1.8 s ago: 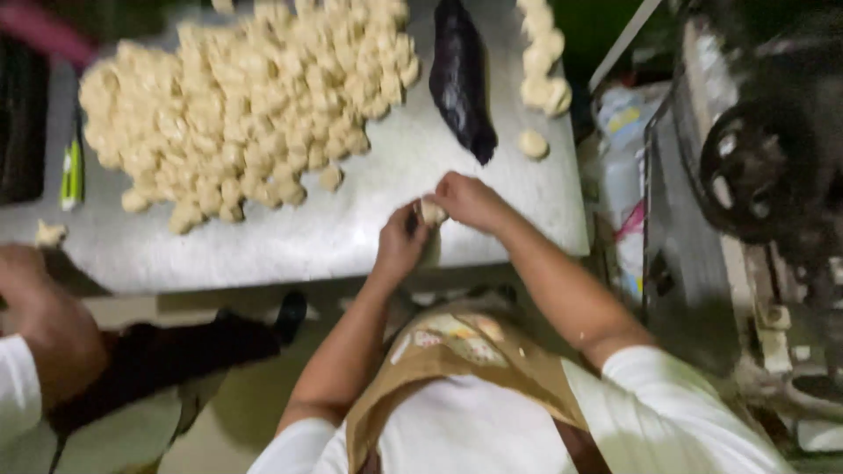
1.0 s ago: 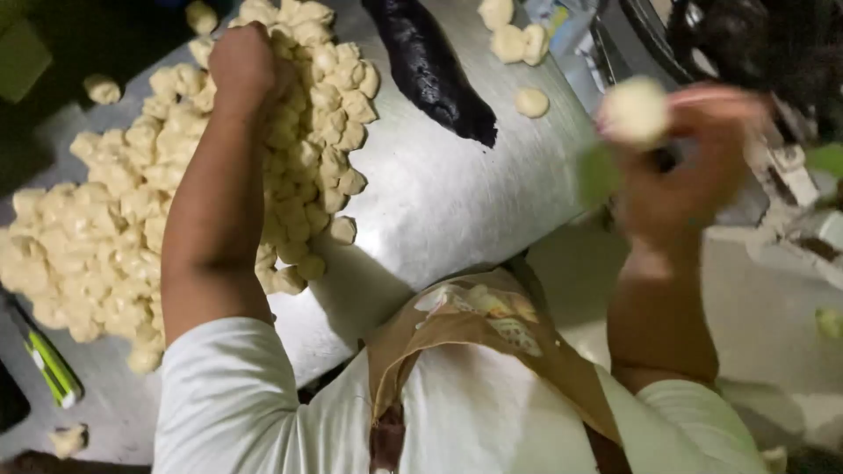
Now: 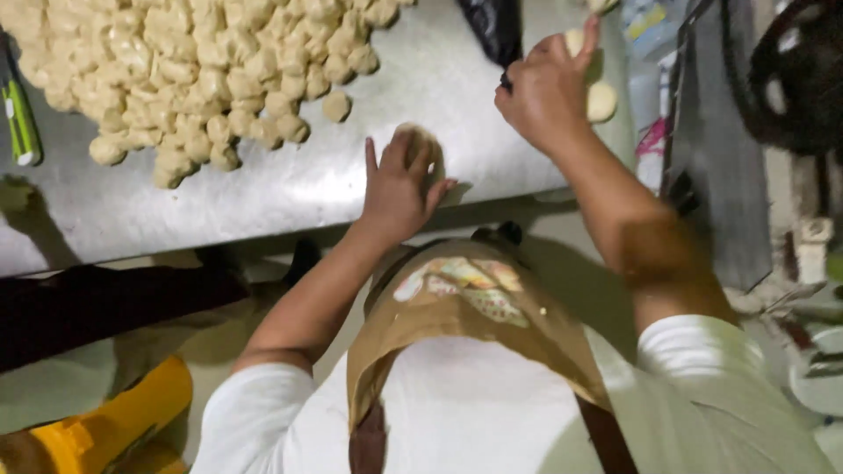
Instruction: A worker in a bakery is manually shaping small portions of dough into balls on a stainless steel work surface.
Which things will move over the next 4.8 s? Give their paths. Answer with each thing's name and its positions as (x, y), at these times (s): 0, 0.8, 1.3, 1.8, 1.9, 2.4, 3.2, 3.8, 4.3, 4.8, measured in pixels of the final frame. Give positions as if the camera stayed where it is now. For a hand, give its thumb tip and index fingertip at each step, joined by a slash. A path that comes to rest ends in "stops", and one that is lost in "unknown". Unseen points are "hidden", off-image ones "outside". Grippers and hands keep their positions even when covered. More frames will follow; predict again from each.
pale dough piece: (416, 142) (446, 176) (476, 158) (476, 160) (475, 169) outside stops
pale dough piece: hidden hidden hidden hidden hidden outside (410, 142) (437, 155) (492, 142) (461, 130)
small dark filling bit: (506, 83) (434, 194) hidden hidden hidden hidden hidden hidden hidden hidden
small dark filling bit: hidden hidden hidden hidden hidden hidden (491, 99) (422, 176) hidden hidden
left hand: (451, 193)/(432, 146) (430, 182)/(438, 180) (460, 167)/(464, 131) (462, 153)/(465, 148) (432, 86)/(439, 85) outside (436, 177)/(427, 142) (405, 182)/(407, 146) (470, 163)/(473, 141) (452, 143)/(453, 128)
right hand: (493, 88)/(512, 82) (436, 202)/(429, 169) (488, 162)/(484, 161) (478, 166)/(479, 144) (477, 160)/(475, 141) (469, 47)/outside (491, 103)/(494, 99) (419, 180)/(417, 152) (484, 154)/(470, 130) (465, 147)/(461, 123)

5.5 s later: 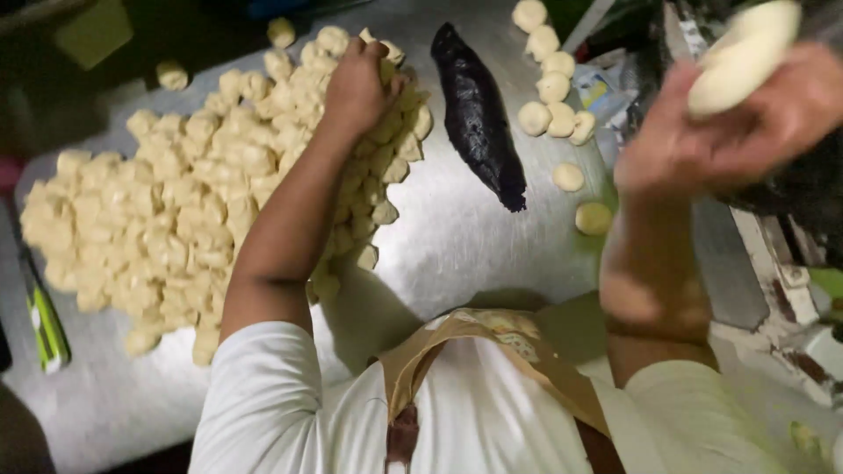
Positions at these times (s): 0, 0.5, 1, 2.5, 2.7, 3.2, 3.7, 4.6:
pale dough piece: (744, 55) (519, 43) stops
pale dough piece: hidden (388, 63) (455, 302) (505, 283) (502, 278) (509, 287) hidden hidden
left hand: (403, 83)/(386, 59) (383, 48)/(372, 56) (471, 315)/(460, 287) (495, 283)/(489, 252) (497, 291)/(485, 272) (456, 234)/(452, 231) (353, 58)/(350, 50) (415, 256)/(416, 245)
right hand: (668, 58)/(689, 76) (494, 192)/(532, 168) (515, 199)/(527, 195) (515, 279)/(506, 265) (508, 287)/(505, 266) (519, 274)/(494, 261) (491, 183)/(503, 137) (454, 281)/(434, 242)

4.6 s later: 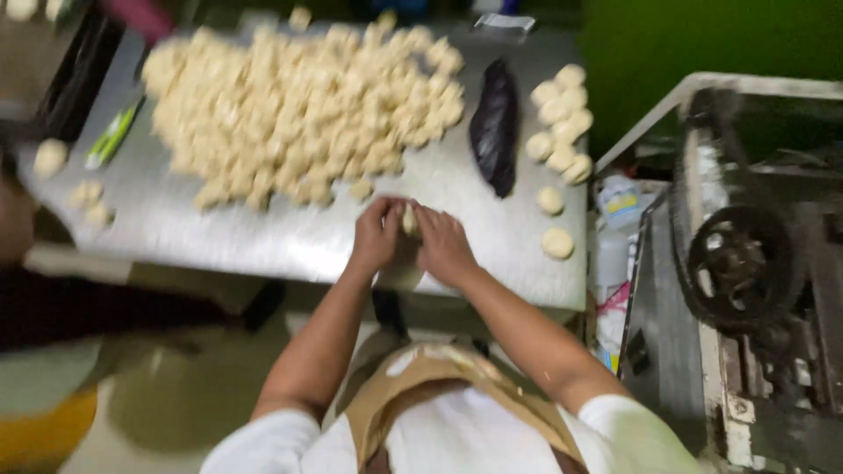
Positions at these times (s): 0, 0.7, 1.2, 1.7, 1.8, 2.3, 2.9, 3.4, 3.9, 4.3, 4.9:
pale dough piece: (410, 219) (296, 232) (288, 246) (412, 237) (428, 249) (417, 240) (413, 248) (421, 254) (445, 254) (441, 239) (439, 252)
small dark filling bit: hidden hidden hidden hidden hidden hidden (420, 235) (424, 266) hidden hidden hidden
left hand: (394, 207)/(400, 201) (258, 198)/(266, 194) (278, 250)/(281, 232) (409, 242)/(418, 222) (435, 245)/(434, 243) (442, 289)/(446, 252) (381, 251)/(398, 222) (412, 274)/(409, 237) (443, 262)/(442, 245) (436, 263)/(430, 228) (420, 245)/(432, 237)
right hand: (416, 248)/(415, 207) (485, 195)/(484, 185) (314, 259)/(313, 239) (435, 163)/(453, 124) (431, 189)/(443, 143) (486, 176)/(494, 171) (421, 247)/(426, 236) (436, 270)/(428, 245) (462, 265)/(448, 250) (442, 233)/(455, 226) (451, 248)/(455, 242)

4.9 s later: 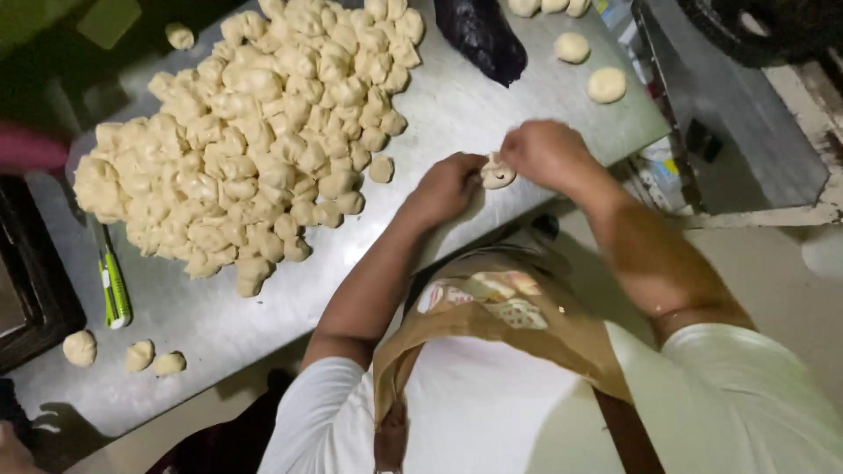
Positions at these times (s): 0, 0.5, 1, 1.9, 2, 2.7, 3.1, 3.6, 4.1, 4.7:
pale dough piece: (497, 171) (580, 15) hidden hidden hidden hidden hidden hidden hidden hidden
pale dough piece: hidden (386, 168) (422, 175) (486, 187) (478, 213) (513, 168) (502, 168) (498, 165) outside hidden
small dark filling bit: hidden hidden hidden (480, 191) (486, 222) hidden hidden hidden hidden hidden
left hand: (473, 178)/(478, 162) (396, 176)/(382, 166) (476, 186)/(463, 183) (470, 217)/(472, 177) (468, 219)/(465, 188) (520, 188)/(503, 159) (505, 187)/(479, 165) (481, 158)/(486, 152) (360, 7)/(358, 3) (387, 102)/(378, 99)
right hand: (509, 158)/(504, 151) (578, 41)/(590, 26) (497, 82)/(519, 50) (484, 204)/(482, 174) (495, 212)/(476, 189) (529, 167)/(513, 164) (507, 153)/(500, 135) (506, 170)/(500, 145) outside (483, 70)/(493, 41)

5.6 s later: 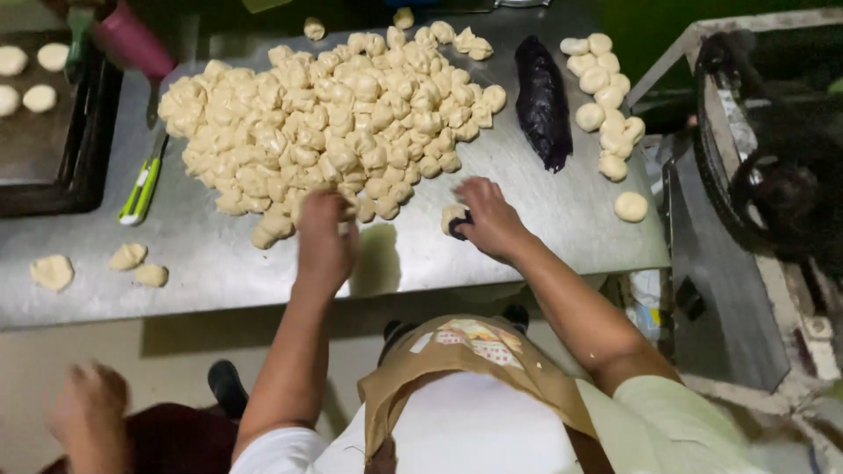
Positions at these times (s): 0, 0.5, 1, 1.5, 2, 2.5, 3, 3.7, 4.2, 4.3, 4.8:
pale dough piece: (453, 219) (515, 232) (522, 243) (522, 225) (542, 246) hidden hidden hidden hidden hidden hidden
pale dough piece: hidden hidden hidden hidden (427, 219) (469, 229) (509, 222) (519, 248) (541, 232) (541, 222) (529, 225)
small dark filling bit: (460, 226) (521, 238) (522, 233) (524, 229) hidden hidden hidden hidden hidden hidden hidden
small dark filling bit: hidden hidden hidden hidden hidden hidden (557, 178) (516, 256) hidden hidden hidden
left hand: (359, 225)/(354, 207) (518, 249)/(501, 230) (517, 265)/(514, 232) (523, 239)/(518, 222) (439, 226)/(429, 203) (472, 221)/(467, 212) (524, 258)/(520, 235) (518, 254)/(520, 239) (532, 235)/(532, 214) (531, 231)/(532, 197) (527, 238)/(527, 233)
right hand: (458, 232)/(457, 203) (523, 241)/(508, 221) (530, 245)/(522, 236) (524, 229)/(529, 220) (554, 248)/(554, 234) (562, 149)/(583, 138) (547, 181)/(560, 185) (529, 264)/(524, 236) (567, 243)/(542, 226) (553, 224)/(548, 221) (544, 229)/(541, 226)

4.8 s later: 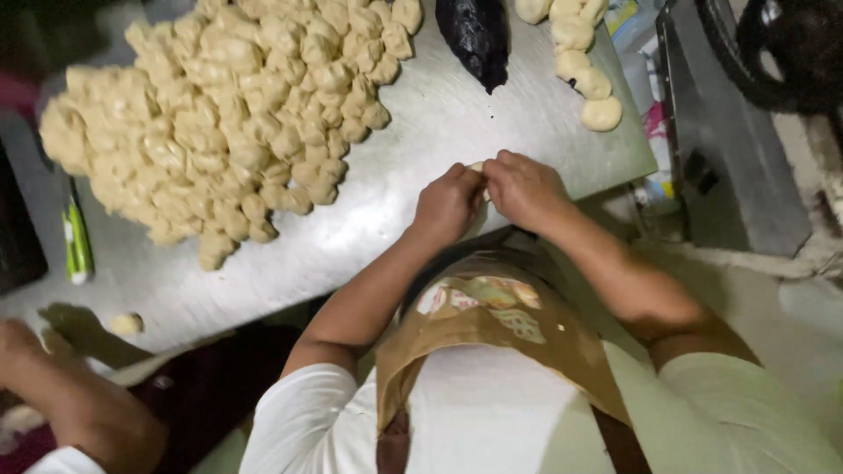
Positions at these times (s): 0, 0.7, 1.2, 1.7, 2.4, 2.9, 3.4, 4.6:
dark purple filling log: (474, 33) (463, 24) (478, 77) (476, 151) (482, 136) (482, 187) (450, 156) (470, 36)
left hand: (481, 191)/(481, 184) outside (518, 97)/(491, 38) (471, 232)/(459, 200) (500, 82)/(480, 66) (531, 247)/(490, 201) (484, 189)/(438, 148) (398, 8)/(405, 2)
right hand: (494, 181)/(491, 178) outside outside (459, 118)/(474, 76) (443, 111)/(443, 70) (507, 250)/(487, 210) (479, 186)/(454, 131) (486, 130)/(515, 89)

